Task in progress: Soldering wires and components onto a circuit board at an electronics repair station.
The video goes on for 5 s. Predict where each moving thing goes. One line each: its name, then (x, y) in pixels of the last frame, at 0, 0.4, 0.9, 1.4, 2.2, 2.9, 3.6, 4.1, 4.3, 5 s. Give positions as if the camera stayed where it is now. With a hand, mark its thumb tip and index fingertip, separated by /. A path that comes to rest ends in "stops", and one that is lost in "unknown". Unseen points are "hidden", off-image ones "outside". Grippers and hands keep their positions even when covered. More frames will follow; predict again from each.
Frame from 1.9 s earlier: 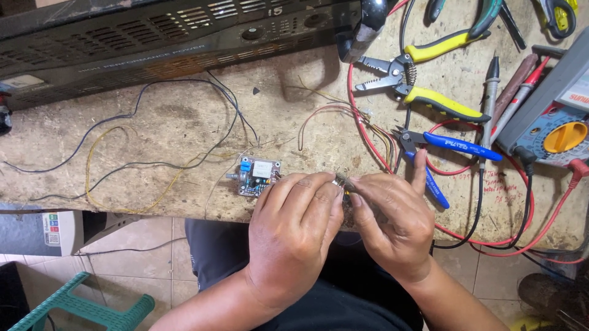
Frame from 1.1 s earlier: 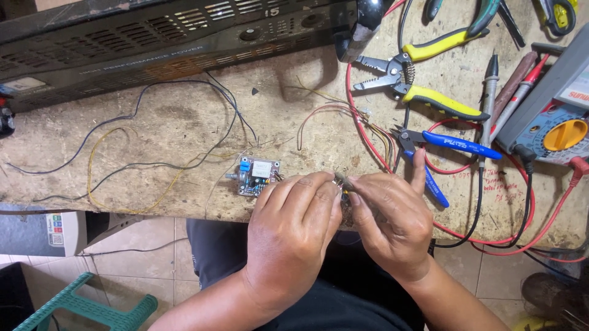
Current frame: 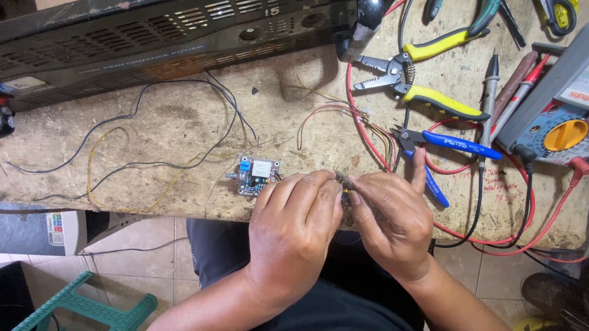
small dark circuit board with white connectors: (344, 187) (347, 184) (348, 183) (346, 187) (346, 187) (348, 184) (351, 187) (335, 177) stops
left hand: (340, 190)/(336, 183) (341, 191)/(340, 179) (342, 192)/(343, 181) (341, 195)/(340, 179) (341, 194)/(340, 179) (338, 187)/(341, 179) (343, 187)/(338, 170) (325, 180)/(324, 172) stops
right hand: (352, 193)/(349, 184) (353, 194)/(352, 184) (353, 195)/(350, 186) (352, 198)/(349, 183) (352, 198)/(348, 186) (401, 199)/(410, 179) (578, 285)/(561, 287) (445, 238)/(448, 217) (441, 233)/(445, 215) (442, 230)/(443, 209)

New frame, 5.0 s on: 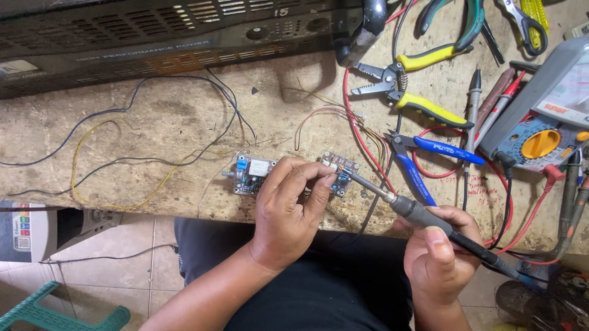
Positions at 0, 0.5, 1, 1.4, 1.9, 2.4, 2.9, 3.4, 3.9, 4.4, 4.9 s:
soldering iron: (433, 222) (437, 222) outside outside outside hidden hidden hidden hidden hidden hidden
left hand: (329, 176)/(330, 169) (330, 176)/(331, 169) (337, 188)/(337, 178) (331, 190)/(328, 179) (342, 191)/(339, 179) (338, 187)/(339, 181) (338, 186)/(337, 176) (348, 199)/(348, 188) (339, 189)/(339, 177) stops
right hand: (434, 230)/(434, 212) (441, 233)/(441, 212) outside outside outside (354, 184)/(352, 189) (345, 188)/(352, 148) (345, 190)/(352, 170) stops

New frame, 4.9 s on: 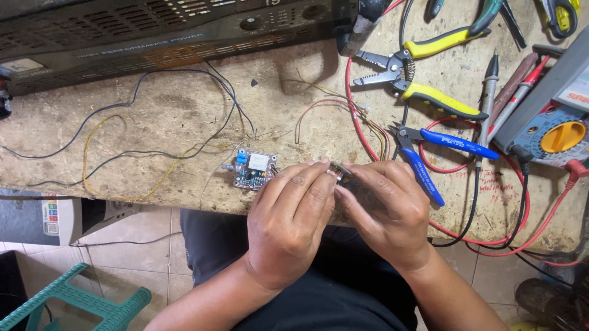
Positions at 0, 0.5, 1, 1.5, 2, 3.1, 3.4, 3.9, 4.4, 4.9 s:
right hand: (338, 188)/(349, 166) (338, 188)/(349, 167) (339, 187)/(350, 166) (339, 188)/(348, 165) (351, 185)/(343, 167) (354, 183)/(347, 170) (353, 183)/(346, 169) (350, 186)/(343, 171) stops

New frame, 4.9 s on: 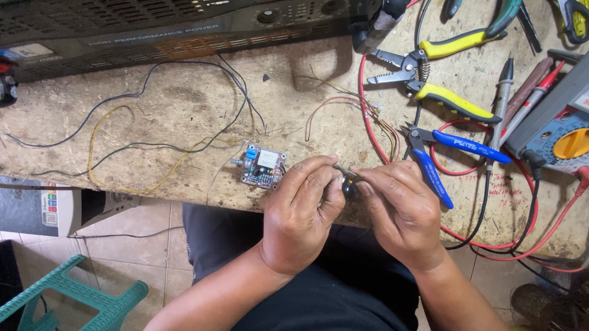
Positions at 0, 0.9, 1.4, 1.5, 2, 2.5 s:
small dark circuit board with white connectors: (348, 180) (333, 181) (330, 178) (331, 174) (332, 156) (331, 168)
left hand: (336, 178)/(337, 172) (337, 188)/(325, 165) (334, 186)/(318, 161) (334, 183)/(317, 158) (332, 167)/(314, 143) (334, 176)/(313, 152)
right hand: (362, 187)/(355, 172) (416, 189)/(432, 167) (433, 181)/(448, 162) (440, 184)/(454, 165) outside outside/(523, 0)

